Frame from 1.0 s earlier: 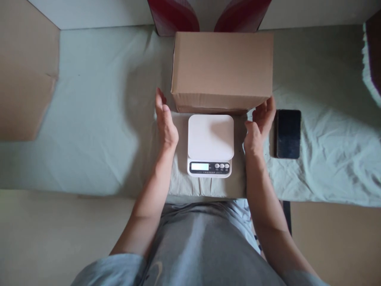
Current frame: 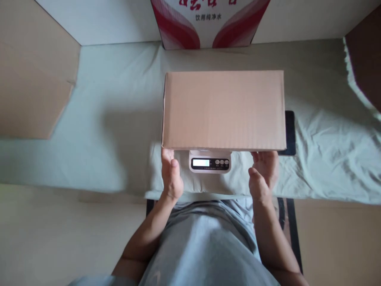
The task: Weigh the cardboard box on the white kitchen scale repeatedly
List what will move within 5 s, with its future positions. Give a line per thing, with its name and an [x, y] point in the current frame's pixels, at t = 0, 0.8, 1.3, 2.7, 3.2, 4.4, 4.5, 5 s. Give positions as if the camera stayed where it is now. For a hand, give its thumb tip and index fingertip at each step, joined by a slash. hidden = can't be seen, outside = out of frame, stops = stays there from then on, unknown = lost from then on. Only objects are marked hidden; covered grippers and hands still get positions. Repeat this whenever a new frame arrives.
plain brown cardboard box: [224, 110] [221, 115] [221, 115] [221, 115] [221, 115] [222, 118] stops
left hand: [173, 162]/[174, 139] [161, 157]/[158, 140] [155, 160]/[146, 138] [170, 106]/[166, 96] [174, 108]/[172, 95] [177, 159]/[176, 138] [177, 159]/[175, 137] [171, 139]/[158, 125]
right hand: [249, 168]/[259, 146] [245, 159]/[256, 146] [257, 163]/[286, 144] [245, 117]/[259, 99] [240, 120]/[251, 100] [243, 165]/[249, 146] [243, 165]/[250, 146] [246, 153]/[250, 143]

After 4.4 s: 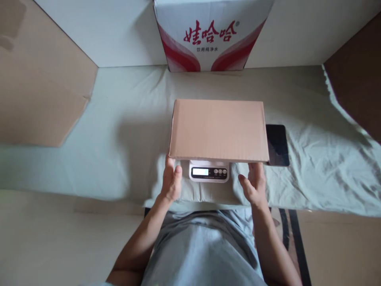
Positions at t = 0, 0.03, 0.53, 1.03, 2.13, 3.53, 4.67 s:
plain brown cardboard box: [218, 130] [218, 131] [219, 130] [219, 130] [216, 97] [232, 91] [220, 129]
left hand: [178, 167]/[178, 147] [177, 167]/[176, 147] [173, 148]/[161, 135] [171, 149]/[165, 138] [177, 117]/[181, 110] [169, 142]/[176, 128] [159, 159]/[158, 147]
right hand: [239, 174]/[244, 156] [239, 174]/[245, 156] [242, 163]/[245, 153] unknown

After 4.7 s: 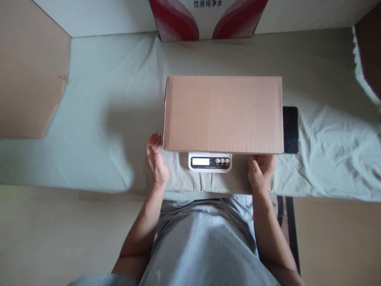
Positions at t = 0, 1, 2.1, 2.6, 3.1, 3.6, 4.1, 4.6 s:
plain brown cardboard box: [223, 114] [245, 36] [217, 74] [217, 74] [217, 73] [244, 64] [219, 113] [219, 113]
left hand: [155, 150]/[153, 136] [152, 122]/[149, 90] [169, 106]/[171, 96] [168, 106]/[169, 96] [172, 107]/[175, 99] [160, 142]/[168, 117] [164, 163]/[170, 147] [155, 157]/[158, 142]
right hand: [249, 157]/[258, 146] [271, 133]/[289, 103] [241, 121]/[249, 100] [240, 121]/[251, 98] [238, 121]/[244, 100] [258, 150]/[273, 125] unknown

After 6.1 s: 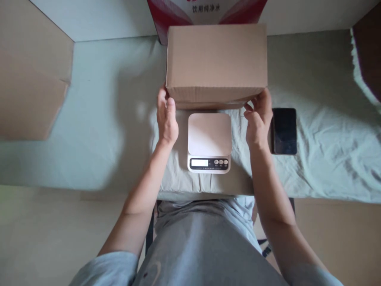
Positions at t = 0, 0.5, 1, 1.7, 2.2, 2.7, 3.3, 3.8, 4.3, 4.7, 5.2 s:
plain brown cardboard box: [217, 64] [214, 73] [214, 73] [230, 75] [220, 115] [220, 116] [220, 116] [232, 72] [216, 71] [214, 78] [214, 78]
left hand: [170, 101]/[167, 84] [160, 109]/[158, 95] [163, 109]/[163, 96] [169, 135]/[168, 113] [175, 159]/[169, 140] [165, 155]/[160, 141] [164, 159]/[159, 145] [167, 138]/[159, 102] [172, 103]/[169, 87] [170, 110]/[166, 99] [173, 113]/[170, 101]
right hand: [245, 109]/[253, 85] [246, 118]/[262, 96] [244, 118]/[257, 96] [255, 147]/[269, 118] [245, 168]/[255, 147] [244, 162]/[249, 149] [254, 164]/[268, 146] [264, 140]/[292, 105] [240, 113]/[254, 85] [238, 119]/[252, 97] [238, 122]/[250, 99]

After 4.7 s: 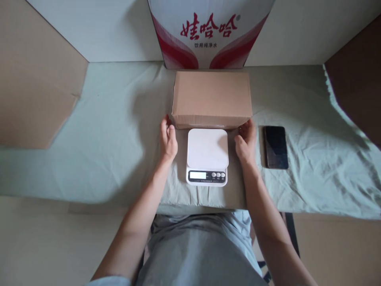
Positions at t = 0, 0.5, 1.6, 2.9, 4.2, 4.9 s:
plain brown cardboard box: [212, 98] [212, 98] [221, 125] [217, 130] [217, 130] [214, 95]
left hand: [172, 125]/[168, 114] [174, 128]/[171, 117] [174, 176]/[168, 152] [172, 167]/[162, 154] [176, 121]/[174, 110] [182, 126]/[180, 109]
right hand: [234, 135]/[245, 116] [234, 138]/[243, 118] [242, 177]/[255, 158] [240, 174]/[242, 165] [238, 132]/[245, 115] [235, 129]/[238, 112]

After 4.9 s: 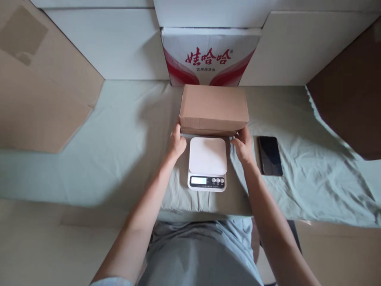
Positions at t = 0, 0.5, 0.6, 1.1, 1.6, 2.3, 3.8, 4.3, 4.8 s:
plain brown cardboard box: [214, 109] [217, 135] [216, 143] [216, 144] [216, 144] [225, 102] [223, 95] [221, 135] [215, 139]
left hand: [185, 135]/[184, 120] [176, 175]/[177, 156] [175, 178]/[175, 159] [172, 173]/[162, 157] [171, 173]/[165, 159] [179, 141]/[181, 123] [182, 142]/[178, 118] [178, 181]/[176, 157] [172, 179]/[166, 160]
right hand: [232, 138]/[234, 124] [239, 176]/[246, 158] [237, 181]/[244, 165] [238, 179]/[245, 166] unknown

